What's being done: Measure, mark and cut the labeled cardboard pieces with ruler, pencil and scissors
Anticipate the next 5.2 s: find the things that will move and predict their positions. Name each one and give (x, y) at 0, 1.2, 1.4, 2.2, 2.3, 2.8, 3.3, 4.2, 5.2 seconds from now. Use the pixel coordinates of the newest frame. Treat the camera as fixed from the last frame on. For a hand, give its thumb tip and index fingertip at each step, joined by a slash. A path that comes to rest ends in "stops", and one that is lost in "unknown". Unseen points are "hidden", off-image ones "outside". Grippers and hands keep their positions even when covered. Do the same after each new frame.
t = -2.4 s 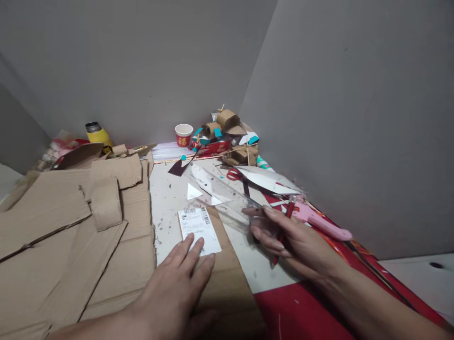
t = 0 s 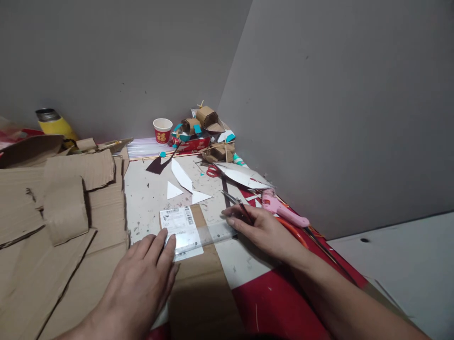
clear plastic ruler: (196, 239) (202, 233) (198, 230) (213, 229) (230, 223) (239, 246) (246, 246) (234, 270) (223, 296)
red and black pencil: (245, 212) (261, 218) (259, 218) (283, 214) (296, 212) (287, 215) (289, 218) (272, 229) (245, 244)
cardboard strip with white shipping label: (196, 264) (196, 264) (196, 264) (196, 264) (196, 264) (197, 268) (174, 237) (193, 276) (197, 268)
left hand: (173, 262)/(175, 239) (168, 247)/(173, 237) (160, 232)/(164, 226) (165, 240)/(168, 230) (173, 248)/(166, 212) (180, 247)/(169, 209) (134, 234)/(123, 240) outside (171, 283)/(180, 266)
right hand: (227, 218)/(222, 215) (235, 204)/(236, 208) (234, 206)/(228, 200) (258, 197)/(250, 198) (276, 188)/(269, 190) (266, 193)/(258, 197) (268, 194)/(259, 198) (248, 205)/(242, 214) (217, 235)/(222, 244)

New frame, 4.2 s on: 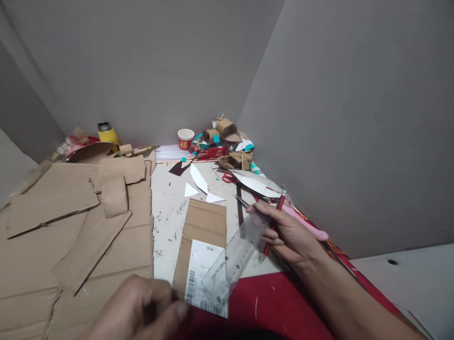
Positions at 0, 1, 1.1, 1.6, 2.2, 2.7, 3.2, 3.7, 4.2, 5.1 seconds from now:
clear plastic ruler: (236, 255) (225, 273) (223, 268) (222, 229) (198, 242) (187, 227) (191, 214) (186, 200) stops
red and black pencil: (274, 226) (249, 236) (252, 237) (271, 222) (229, 205) (249, 208) (229, 204) (254, 194) (249, 196) (248, 186)
left hand: (189, 299)/(165, 335) (185, 253)/(192, 245) (185, 248)/(194, 231) (196, 262)/(204, 232) (209, 221)/(200, 236) (190, 217)/(192, 230) (192, 209)/(194, 211) (182, 200)/(182, 203) (182, 199)/(184, 201) (183, 199)/(184, 199)
right hand: (253, 204)/(249, 212) (224, 225)/(229, 235) (228, 222)/(222, 227) (253, 200)/(245, 202) (203, 192)/(201, 200) (223, 198)/(216, 199) (215, 211)/(213, 211) (236, 177)/(228, 189) (250, 168)/(235, 193) (235, 185)/(234, 187)

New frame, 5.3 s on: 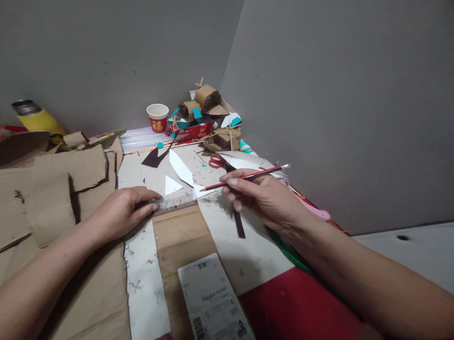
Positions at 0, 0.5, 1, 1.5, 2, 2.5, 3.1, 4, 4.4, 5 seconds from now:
red and black pencil: (243, 178) (263, 190) (215, 210) (212, 211) (211, 214) (211, 213) (211, 213) (213, 214) (212, 213) (240, 201)
right hand: (223, 181)/(222, 181) (220, 195)/(231, 204) (186, 210)/(193, 211) (180, 211)/(188, 214) (179, 212)/(188, 216) (180, 211)/(187, 216) (180, 210)/(189, 217) (181, 211)/(189, 218) (181, 211)/(189, 217) (204, 193)/(201, 195)

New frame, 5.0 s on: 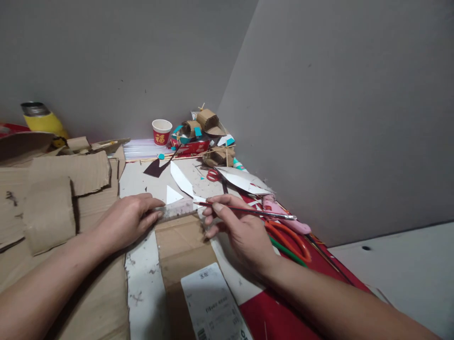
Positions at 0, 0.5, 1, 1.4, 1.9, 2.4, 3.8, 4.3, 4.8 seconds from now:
red and black pencil: (245, 211) (265, 207) (254, 209) (254, 209) (261, 203) (235, 213) (226, 221) stops
right hand: (212, 201)/(208, 205) (231, 206)/(227, 209) (227, 205)/(225, 207) (225, 205)/(222, 205) (231, 200)/(226, 201) (202, 211)/(206, 215) (197, 217)/(197, 222) stops

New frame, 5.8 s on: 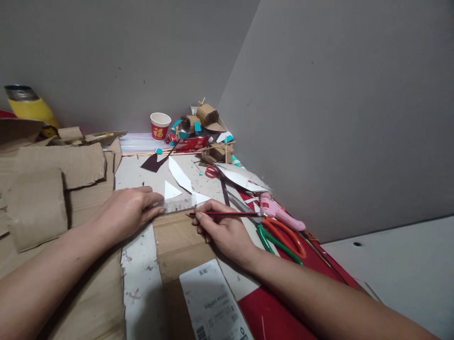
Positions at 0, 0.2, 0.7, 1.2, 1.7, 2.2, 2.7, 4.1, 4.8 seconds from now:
clear plastic ruler: (165, 206) (164, 206) (144, 200) (146, 211) (142, 209) (140, 213) (139, 213) (131, 215) (132, 216)
red and black pencil: (227, 214) (234, 214) (252, 218) (253, 219) (250, 220) (246, 220) (245, 222) (241, 222) (221, 205)
left hand: (162, 208)/(162, 207) (160, 207)/(161, 207) (138, 202)/(134, 198) (145, 213)/(138, 212) (139, 210)/(133, 209) (139, 214)/(132, 212) (138, 214)/(129, 214) (129, 219)/(120, 219) unknown
right hand: (195, 212)/(197, 218) (201, 208)/(203, 213) (212, 208)/(208, 211) (212, 208)/(209, 212) (207, 212)/(206, 214) (205, 214)/(203, 216) (203, 216)/(200, 218) (201, 222)/(199, 222) (185, 208)/(187, 210)

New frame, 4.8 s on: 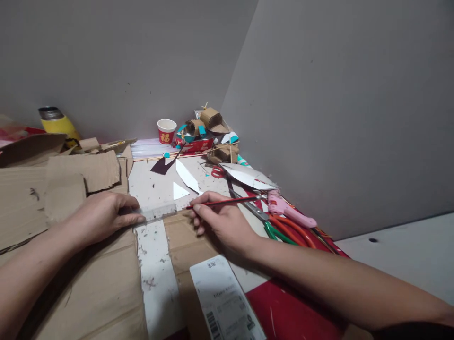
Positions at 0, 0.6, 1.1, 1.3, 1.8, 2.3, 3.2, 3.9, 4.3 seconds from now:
clear plastic ruler: (146, 215) (147, 216) (147, 215) (146, 215) (147, 216) (147, 215) (187, 274) (190, 275) (192, 278)
red and black pencil: (227, 202) (212, 210) (212, 210) (212, 210) (211, 210) (212, 210) (264, 235) (257, 238) (254, 237)
right hand: (194, 205)/(195, 207) (188, 213)/(188, 217) (187, 214)/(187, 219) (186, 214)/(187, 221) (185, 214)/(187, 220) (184, 214)/(188, 219) (220, 221)/(210, 221) (213, 225)/(205, 225) (211, 226)/(205, 225)

